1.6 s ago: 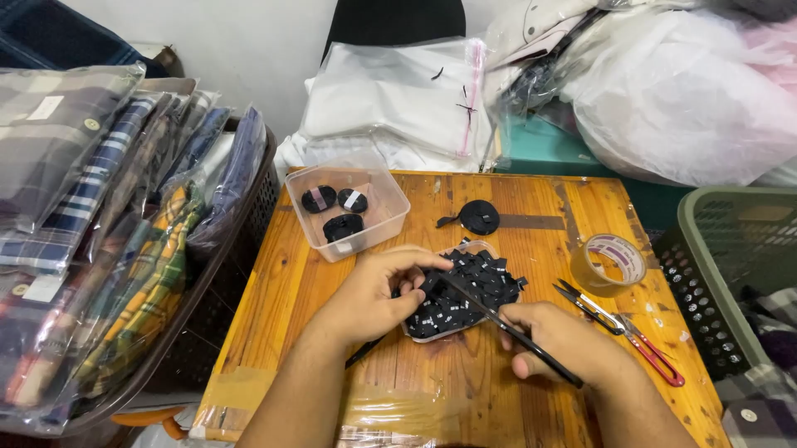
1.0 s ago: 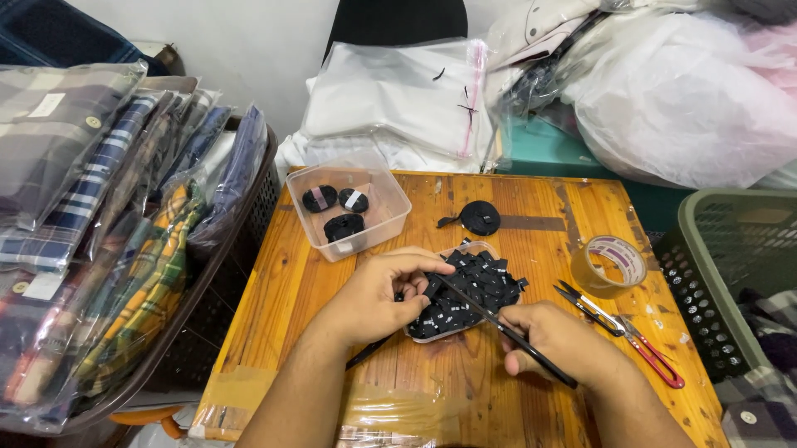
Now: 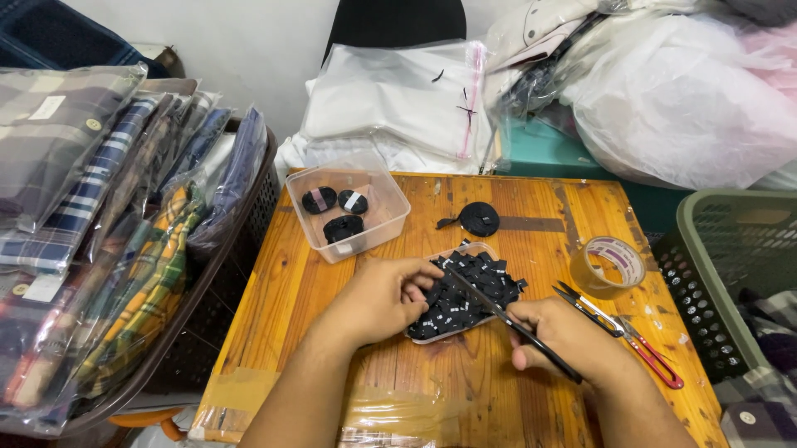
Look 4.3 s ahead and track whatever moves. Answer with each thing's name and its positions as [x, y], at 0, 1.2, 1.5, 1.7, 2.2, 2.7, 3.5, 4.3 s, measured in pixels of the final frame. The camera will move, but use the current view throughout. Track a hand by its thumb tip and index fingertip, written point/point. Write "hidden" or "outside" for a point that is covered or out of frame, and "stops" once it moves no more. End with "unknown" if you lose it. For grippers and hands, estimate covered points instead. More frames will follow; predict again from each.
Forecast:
long black label ribbon strip: [410, 319] [410, 288] [422, 281] [393, 335] [390, 340] [391, 341] [397, 339] [387, 332]
left hand: [417, 302]/[445, 280] [414, 293]/[442, 274] [416, 289]/[454, 251] [413, 308]/[457, 271] [411, 313]/[457, 277] [411, 314]/[458, 280] [422, 313]/[439, 282] [420, 297]/[437, 291]
right hand: [509, 356]/[523, 350] [510, 364]/[518, 350] [509, 366]/[518, 351] [513, 368]/[519, 353] [508, 367]/[518, 356] [501, 363]/[522, 354] [518, 362]/[526, 352] [504, 378]/[522, 358]

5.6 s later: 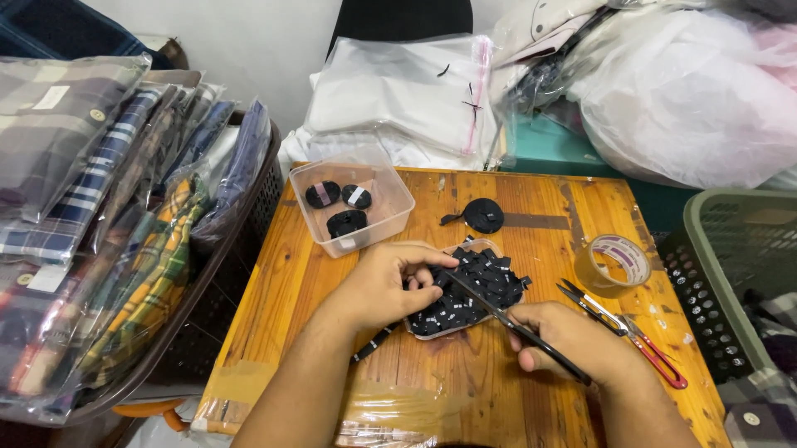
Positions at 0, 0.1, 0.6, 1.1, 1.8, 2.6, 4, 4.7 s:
large black scissors: [513, 324] [512, 324] [509, 326] [509, 327] [520, 318] [529, 304] [520, 320] [519, 320]
long black label ribbon strip: [382, 335] [382, 335] [382, 337] [382, 337] [415, 325] [379, 335] [410, 346] [400, 356]
left hand: [438, 293]/[458, 265] [442, 293]/[458, 265] [441, 298]/[462, 269] [441, 299]/[462, 271] [430, 289]/[456, 273] [439, 259]/[439, 265] [445, 271]/[457, 254] [447, 286]/[469, 267]
right hand: [519, 358]/[524, 349] [518, 359]/[523, 351] [511, 361]/[525, 353] [508, 361]/[527, 352] [524, 354]/[530, 347] [522, 337]/[527, 326] [529, 355]/[526, 344] [527, 352]/[526, 345]

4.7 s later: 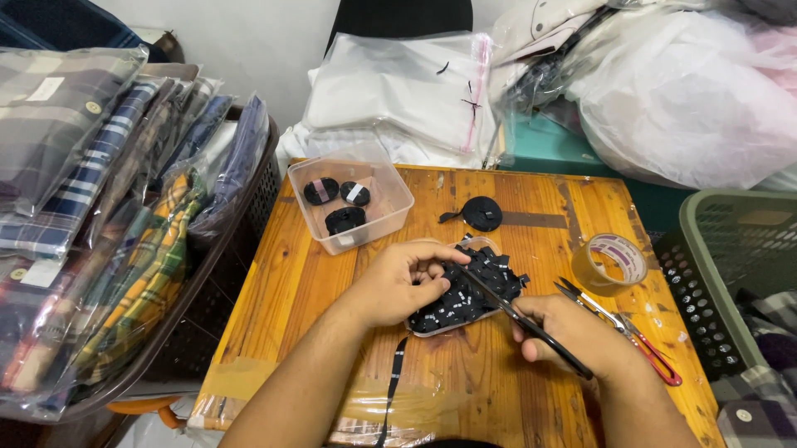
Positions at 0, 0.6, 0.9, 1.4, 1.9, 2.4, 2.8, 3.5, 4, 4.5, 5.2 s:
left hand: [447, 282]/[469, 264] [448, 290]/[469, 262] [447, 291]/[470, 262] [448, 292]/[471, 262] [442, 292]/[454, 265] [445, 288]/[447, 284] [429, 284]/[449, 274] [434, 259]/[437, 254] [434, 270]/[449, 250] [428, 295]/[455, 264] [429, 301]/[461, 275]
right hand: [527, 349]/[525, 342] [516, 347]/[527, 344] [514, 348]/[526, 344] [507, 345]/[533, 340] [530, 346]/[537, 341] [529, 345]/[536, 338] [524, 343]/[536, 336] [512, 339]/[535, 332] [514, 345]/[531, 341] [521, 359]/[524, 349] [513, 356]/[529, 348]

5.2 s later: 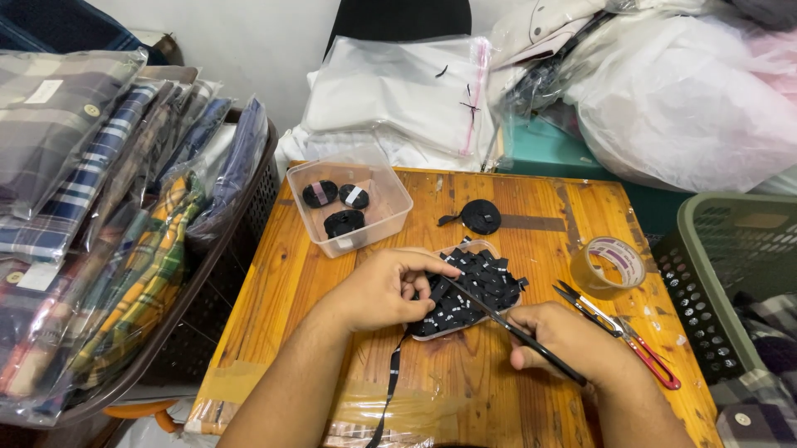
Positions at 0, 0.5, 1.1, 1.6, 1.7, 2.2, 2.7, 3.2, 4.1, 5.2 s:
left hand: [428, 305]/[459, 278] [429, 307]/[461, 280] [420, 307]/[455, 283] [426, 275]/[429, 277] [428, 267]/[428, 267] [429, 268]/[439, 257] [424, 302]/[451, 270] [426, 309]/[458, 271] [427, 313]/[463, 277] [436, 298]/[448, 261]
right hand: [512, 360]/[528, 352] [506, 362]/[528, 350] [523, 352]/[537, 347] [518, 353]/[542, 341] [517, 352]/[542, 342] [527, 354]/[529, 346] [518, 365]/[525, 354] [517, 359]/[529, 351] [504, 362]/[527, 349] [510, 371]/[531, 357]

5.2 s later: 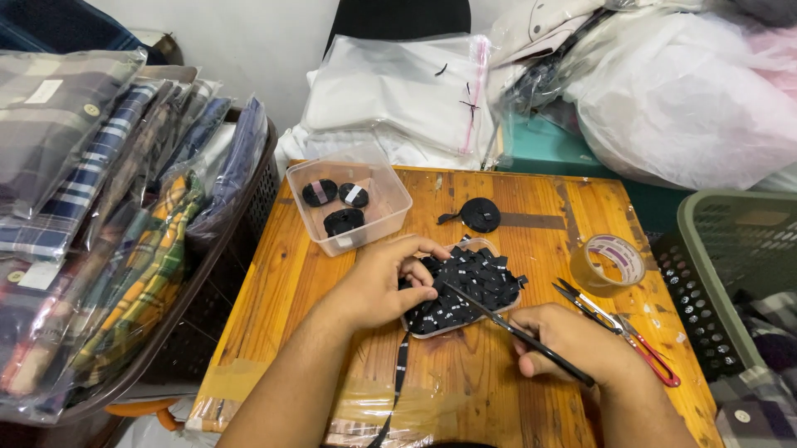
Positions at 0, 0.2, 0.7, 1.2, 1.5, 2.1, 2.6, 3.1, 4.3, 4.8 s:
long black label ribbon strip: [402, 355] [404, 356] [404, 357] [404, 358] [404, 357] [398, 353] [408, 348] [432, 353] [423, 352] [424, 353]
left hand: [435, 296]/[447, 259] [435, 303]/[451, 261] [435, 306]/[451, 264] [435, 307]/[453, 265] [438, 304]/[447, 270] [425, 265]/[422, 267] [425, 261]/[432, 259] [441, 268]/[437, 246] [449, 266]/[431, 243] [447, 268]/[429, 244]
right hand: [509, 368]/[531, 355] [514, 369]/[527, 356] [506, 369]/[529, 356] [496, 378]/[535, 351] [516, 358]/[531, 349] [518, 352]/[526, 344] [517, 351]/[525, 344] [527, 356]/[524, 344] [505, 350]/[517, 342] [495, 352]/[526, 338]

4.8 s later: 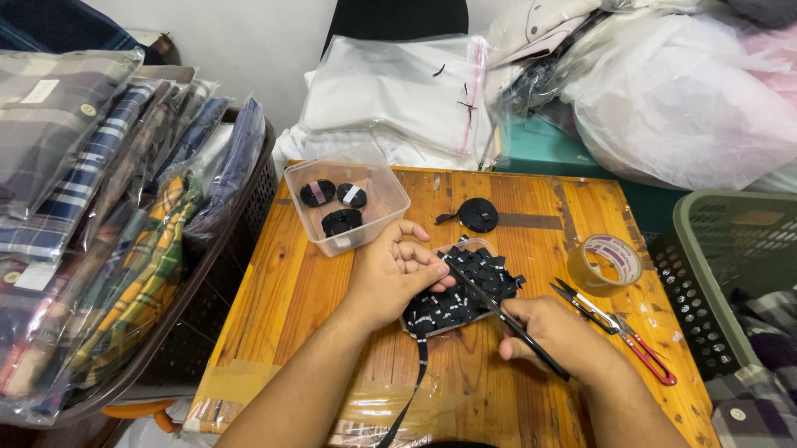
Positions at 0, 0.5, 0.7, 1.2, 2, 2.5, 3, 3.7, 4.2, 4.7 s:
large black scissors: [504, 317] [516, 298] [516, 298] [512, 307] [509, 325] [510, 324] [510, 327] [508, 327] [508, 328] [516, 318]
long black label ribbon strip: [422, 352] [420, 353] [417, 353] [406, 350] [403, 352] [401, 353] [401, 356] [399, 357] [400, 357] [402, 369]
left hand: [445, 267]/[428, 244] [449, 272]/[438, 270] [447, 269]/[442, 269] [428, 282]/[449, 246] [428, 292]/[451, 248] [430, 290]/[450, 267] [428, 306]/[457, 277] [429, 307]/[460, 282] [428, 308]/[461, 277] [413, 294]/[456, 276]
right hand: [493, 351]/[524, 338] [512, 329]/[519, 326] [509, 326]/[518, 325] [503, 336]/[517, 332] [512, 353]/[521, 349] [513, 354]/[523, 350] [512, 354]/[527, 347] [507, 356]/[523, 351] [504, 358]/[529, 348] [510, 350]/[536, 338]

